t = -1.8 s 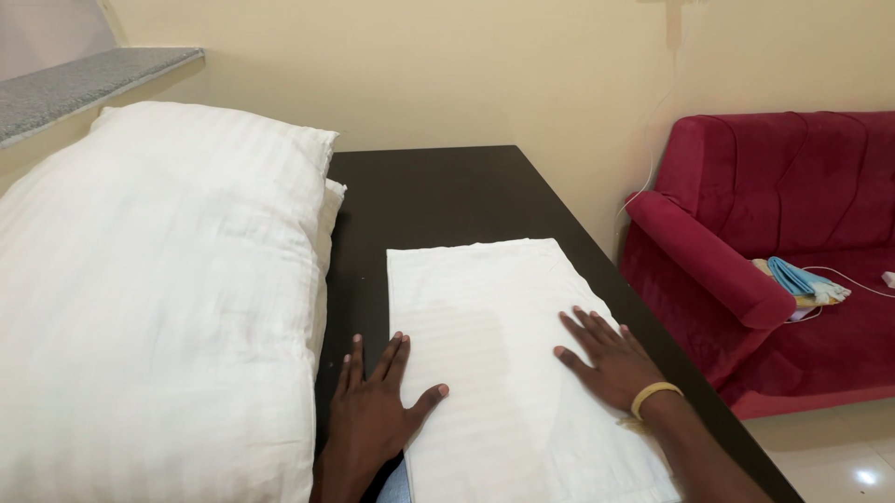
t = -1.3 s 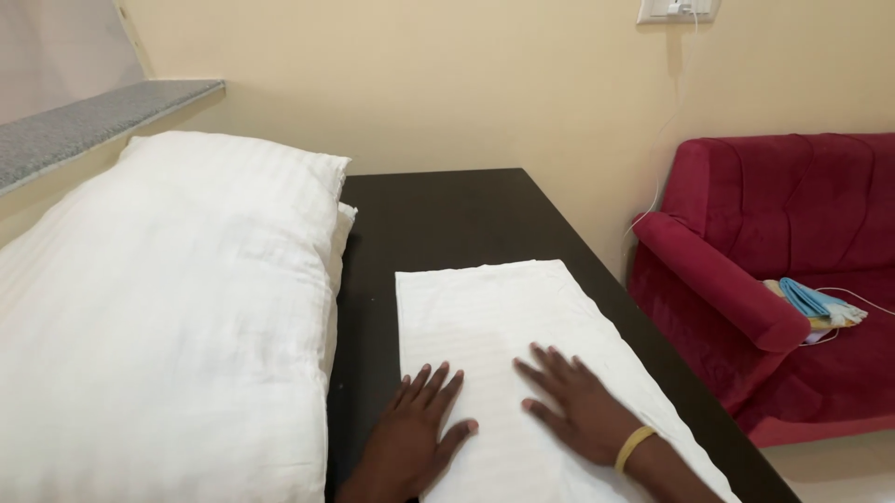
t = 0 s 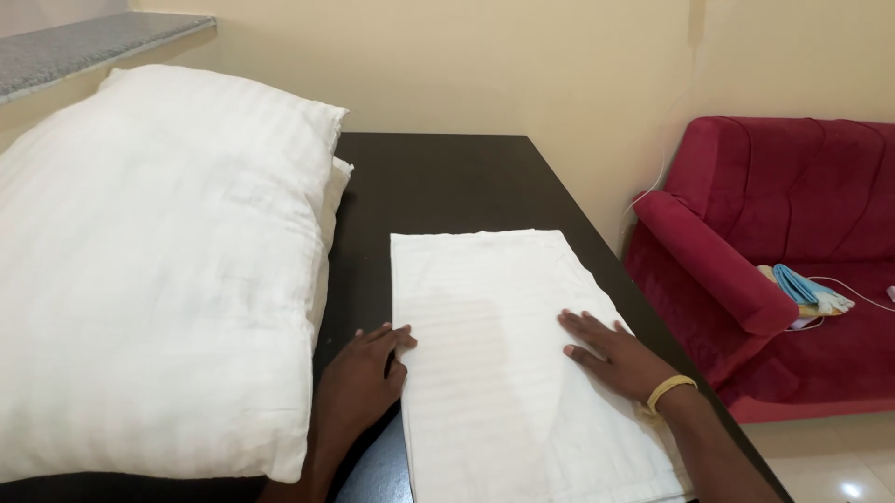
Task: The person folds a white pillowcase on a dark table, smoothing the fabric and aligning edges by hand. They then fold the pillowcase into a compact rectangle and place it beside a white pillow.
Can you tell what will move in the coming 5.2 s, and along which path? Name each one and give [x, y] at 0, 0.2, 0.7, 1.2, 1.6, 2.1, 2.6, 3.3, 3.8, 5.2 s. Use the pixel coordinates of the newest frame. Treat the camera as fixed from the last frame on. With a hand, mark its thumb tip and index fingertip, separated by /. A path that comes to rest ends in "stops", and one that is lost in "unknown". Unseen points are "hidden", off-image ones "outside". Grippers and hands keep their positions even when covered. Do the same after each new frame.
white pillowcase: [512, 361] [512, 360] [509, 377] [507, 378] [504, 373] [502, 361] [500, 343] [499, 333] [501, 342] [511, 345]
left hand: [396, 365]/[412, 345] [397, 364]/[404, 340] [433, 365]/[413, 338] [464, 372]/[425, 335] [496, 324]/[456, 292] [522, 284]/[495, 256] [499, 248]/[493, 240] [507, 259]/[497, 245] [489, 289]/[441, 254] [469, 280]/[440, 253]
right hand: [567, 351]/[557, 323] [576, 346]/[578, 312] [551, 356]/[555, 333] [547, 355]/[553, 313] [547, 356]/[554, 315] [547, 349]/[553, 311] [545, 342]/[553, 308] [540, 344]/[549, 298] [545, 354]/[560, 301] [489, 283]/[503, 254]

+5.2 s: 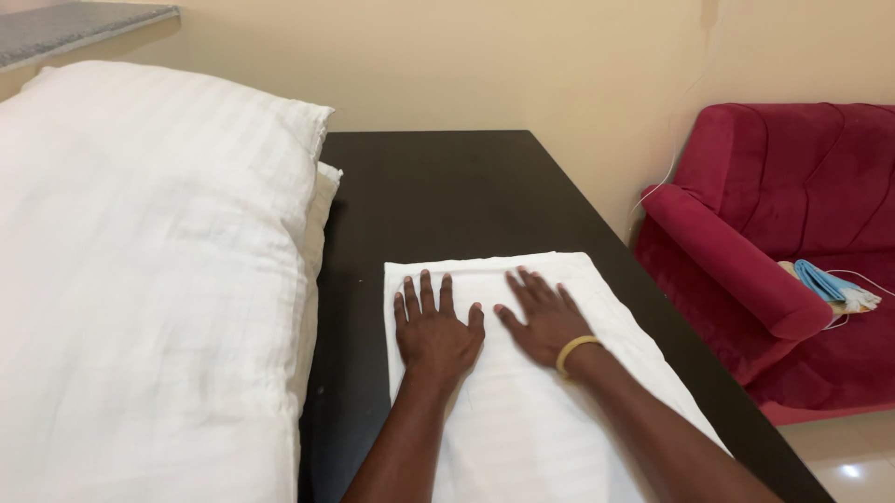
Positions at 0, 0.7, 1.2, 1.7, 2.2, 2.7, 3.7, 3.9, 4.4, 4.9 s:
white pillowcase: [529, 383] [527, 391] [539, 415] [540, 423] [551, 428] [543, 422] [547, 380] [542, 361] [537, 350] [556, 410]
left hand: [477, 311]/[442, 277] [497, 371]/[464, 323] [484, 403]/[457, 345] [470, 419]/[429, 348] outside outside outside/[500, 494] [491, 455]/[488, 419] [454, 407]/[453, 387] [466, 463]/[458, 474]
right hand: [499, 311]/[513, 274] [507, 346]/[513, 302] [537, 365]/[542, 316] [580, 384]/[585, 333] [611, 411]/[604, 387] [598, 393]/[593, 376] outside/[545, 454] outside/[532, 428] [713, 394]/[692, 371] [769, 422]/[760, 423]

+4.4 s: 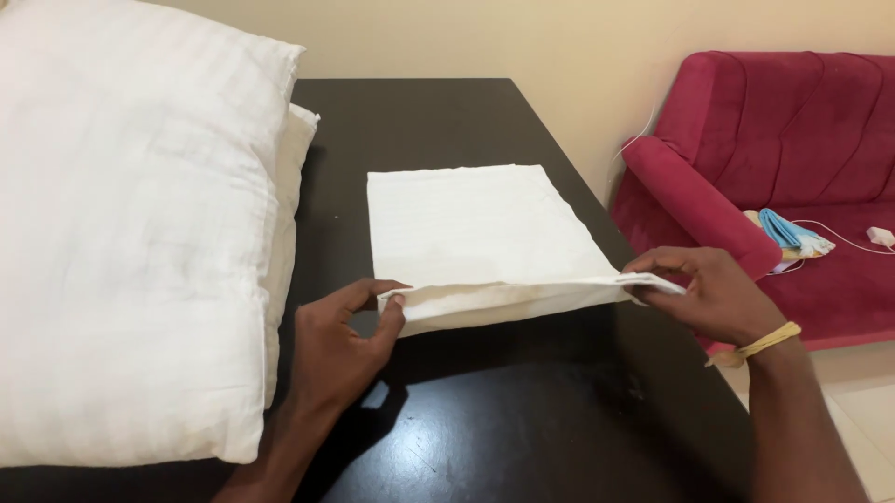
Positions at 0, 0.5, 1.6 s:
white pillowcase: [482, 256] [496, 307] [494, 307]
left hand: [400, 296]/[402, 281] [409, 341]/[404, 353] [386, 280]/[383, 256]
right hand: [641, 297]/[626, 279] [683, 317]/[678, 320] [595, 269]/[579, 257]

